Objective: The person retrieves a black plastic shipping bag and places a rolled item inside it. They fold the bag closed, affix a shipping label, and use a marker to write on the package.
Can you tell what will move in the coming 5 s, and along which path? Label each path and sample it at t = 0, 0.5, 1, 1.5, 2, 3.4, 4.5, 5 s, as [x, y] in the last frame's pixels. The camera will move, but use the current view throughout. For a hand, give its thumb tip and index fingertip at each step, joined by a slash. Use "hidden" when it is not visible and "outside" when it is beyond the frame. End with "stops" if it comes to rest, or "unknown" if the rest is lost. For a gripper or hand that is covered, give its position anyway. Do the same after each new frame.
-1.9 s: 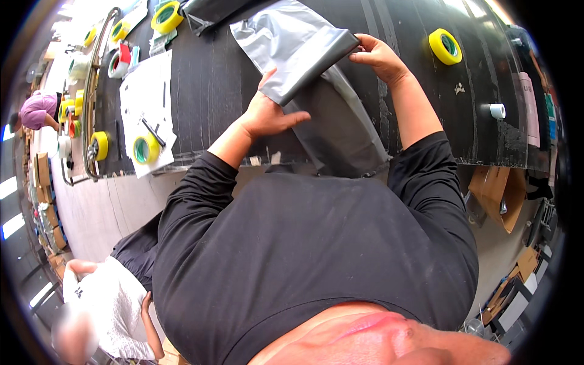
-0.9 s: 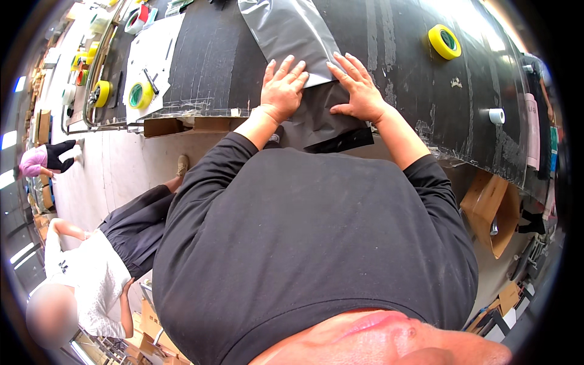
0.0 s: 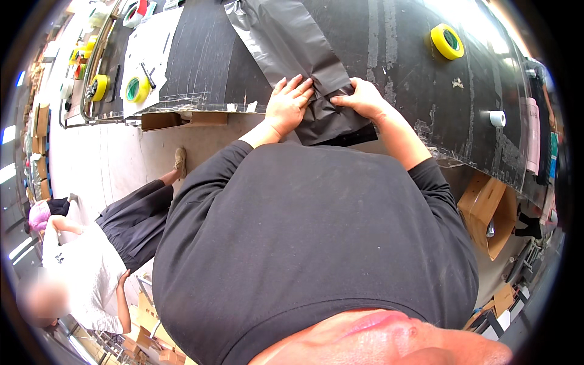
dark gray plastic shipping bag: [301, 60] [290, 44] [284, 50] [288, 41] [279, 34] [297, 62] [273, 57] [289, 66]
left hand: [306, 101]/[310, 89] [304, 89]/[308, 78] [212, 26]/[207, 17] [230, 12]/[232, 5] [224, 9]/[226, 4] [281, 100]/[303, 86] [268, 122]/[286, 104] [282, 125]/[288, 106]
right hand: [334, 100]/[344, 85] [316, 83]/[336, 59] [327, 7]/[325, 10] outside outside [332, 62]/[337, 50] [307, 80]/[291, 73] [291, 141]/[286, 135]

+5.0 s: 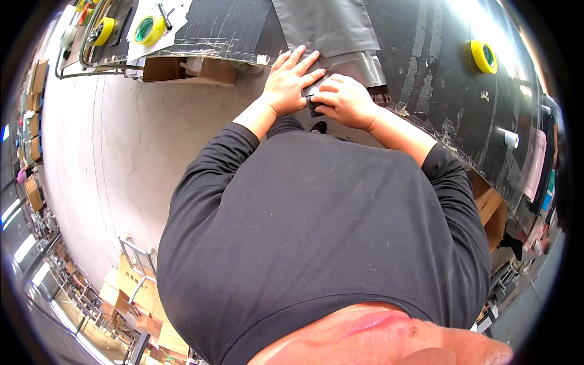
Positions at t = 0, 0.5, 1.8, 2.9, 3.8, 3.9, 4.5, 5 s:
dark gray plastic shipping bag: [330, 32] [329, 32] [323, 22] [315, 8] [313, 2] [312, 3] outside [298, 29]
left hand: [312, 90]/[323, 72] [314, 90]/[321, 68] [298, 85]/[317, 69] [296, 56]/[290, 70] [327, 72]/[309, 47] [323, 71]/[303, 46] [294, 22]/[272, 1] [269, 65]/[270, 33]
right hand: [322, 109]/[319, 101] [315, 104]/[316, 97] [380, 74]/[360, 64] [362, 48]/[368, 63] [330, 60]/[339, 34] [329, 59]/[348, 33] [285, 96]/[278, 73] [334, 31]/[334, 5]

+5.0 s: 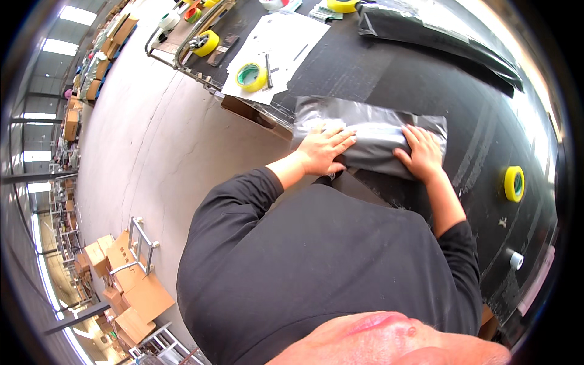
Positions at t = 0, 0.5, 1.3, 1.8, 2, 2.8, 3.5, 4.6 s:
dark gray plastic shipping bag: [372, 137] [380, 135] [387, 118] [389, 123] [390, 116] [382, 119] [390, 112] [402, 116]
left hand: [340, 161]/[351, 136] [336, 130]/[326, 87] [328, 94]/[328, 98] [329, 84]/[327, 93] [333, 84]/[334, 83] [315, 90]/[310, 86] [266, 99]/[261, 81] [253, 96]/[249, 91]
right hand: [399, 150]/[407, 125] [412, 171]/[436, 145] [432, 171]/[435, 171] [422, 165]/[428, 176] [426, 159]/[433, 169] [419, 180]/[426, 179] [326, 84]/[334, 76] [283, 62]/[293, 65]

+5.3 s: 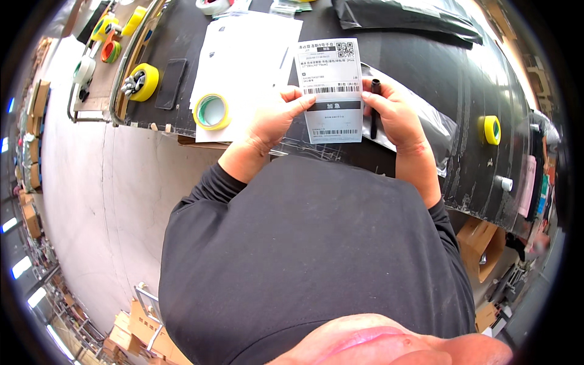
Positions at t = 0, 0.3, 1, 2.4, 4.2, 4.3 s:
black marker: [374, 109] [405, 130] [387, 139] [426, 131] [435, 143] [435, 142]
white shipping label with QR code: [328, 69] [384, 102] [369, 108] [430, 118] [416, 95] [416, 95]
white barcode label with black stripe: [334, 122] [366, 145] [353, 151] [396, 134] [444, 130] [444, 130]
left hand: [314, 96]/[316, 100] [352, 121]/[350, 123] [340, 127]/[339, 130] [390, 120]/[396, 108] [384, 113]/[391, 108] [384, 113]/[391, 108]
right hand: [359, 93]/[350, 87] [379, 134]/[379, 118] [364, 143]/[364, 129] [406, 131]/[413, 129] [452, 130]/[447, 122] [452, 131]/[447, 122]

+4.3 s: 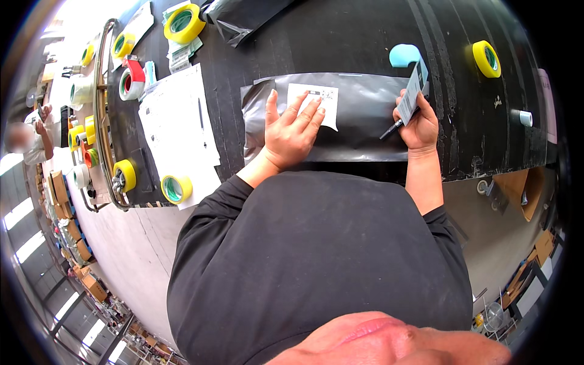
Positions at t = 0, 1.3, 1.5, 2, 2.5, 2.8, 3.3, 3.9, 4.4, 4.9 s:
black marker: [394, 128] [394, 125] [400, 131] [401, 140] [386, 133] [388, 129] [416, 138] [408, 127] [400, 122] [393, 124]
white shipping label with QR code: [313, 106] [313, 107] [314, 129] stops
white barcode label with black stripe: [410, 99] [395, 92] [392, 108] [358, 145] [347, 146] [350, 144] [357, 109] [364, 108] stops
light blue label backing paper: [407, 57] [387, 61] [385, 71] [368, 119] [375, 134] [378, 143] [383, 156] [399, 156] [387, 147] [379, 150]
left hand: [314, 122]/[319, 113] [330, 124]/[327, 98] [298, 132]/[289, 107] [338, 140]/[341, 140] [343, 144]/[340, 114] [345, 134]/[346, 129] [326, 104]/[328, 100] [353, 91]/[350, 90] [352, 94]/[348, 88] [352, 96]/[346, 87]
right hand: [422, 95]/[410, 86] [416, 95]/[407, 84] [415, 109]/[407, 96] [371, 142]/[391, 110] [368, 132]/[369, 132] [369, 126]/[367, 126] [392, 132]/[394, 133] [388, 121]/[385, 116] [378, 121]/[384, 123] [372, 122]/[386, 127]

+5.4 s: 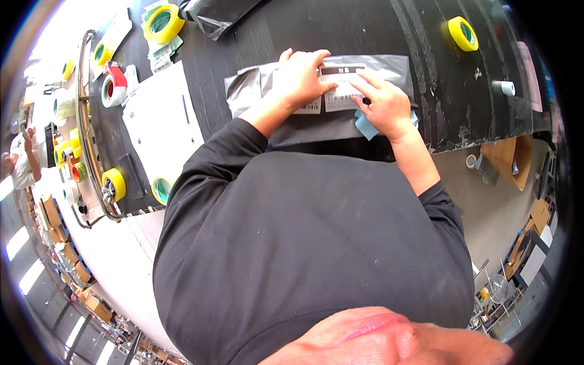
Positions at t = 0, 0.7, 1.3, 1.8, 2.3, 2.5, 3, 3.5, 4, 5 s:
dark gray plastic shipping bag: [323, 105] [323, 105] [319, 100] [312, 110] [317, 109] [320, 110] [329, 109] [328, 103] stops
black marker: [367, 101] [373, 108] [373, 94] [359, 113] [390, 110] [407, 117] [399, 113] [392, 114] [388, 119] [392, 114]
white barcode label with black stripe: [343, 88] [344, 85] [343, 87] [332, 100] [344, 93] [346, 95] [351, 95] stops
light blue label backing paper: [369, 126] [371, 127] [375, 125] [357, 146] [380, 130] [390, 133] [380, 128] [374, 130] [369, 138] [370, 147]
left hand: [334, 83]/[327, 54] [335, 105]/[334, 88] [336, 104]/[320, 74] [328, 134]/[322, 92] [339, 115]/[344, 86] [340, 119]/[342, 87] [339, 123]/[339, 96] [336, 150]/[342, 147] [360, 115]/[364, 101] [361, 124]/[375, 115]
right hand: [357, 96]/[356, 84] [362, 107]/[361, 86] [364, 102]/[364, 74] [351, 110]/[349, 93] [385, 111]/[387, 105] [396, 116]/[399, 108] [386, 114]/[386, 101] [379, 114]/[379, 105] [377, 122]/[377, 103] [377, 117]/[370, 103]

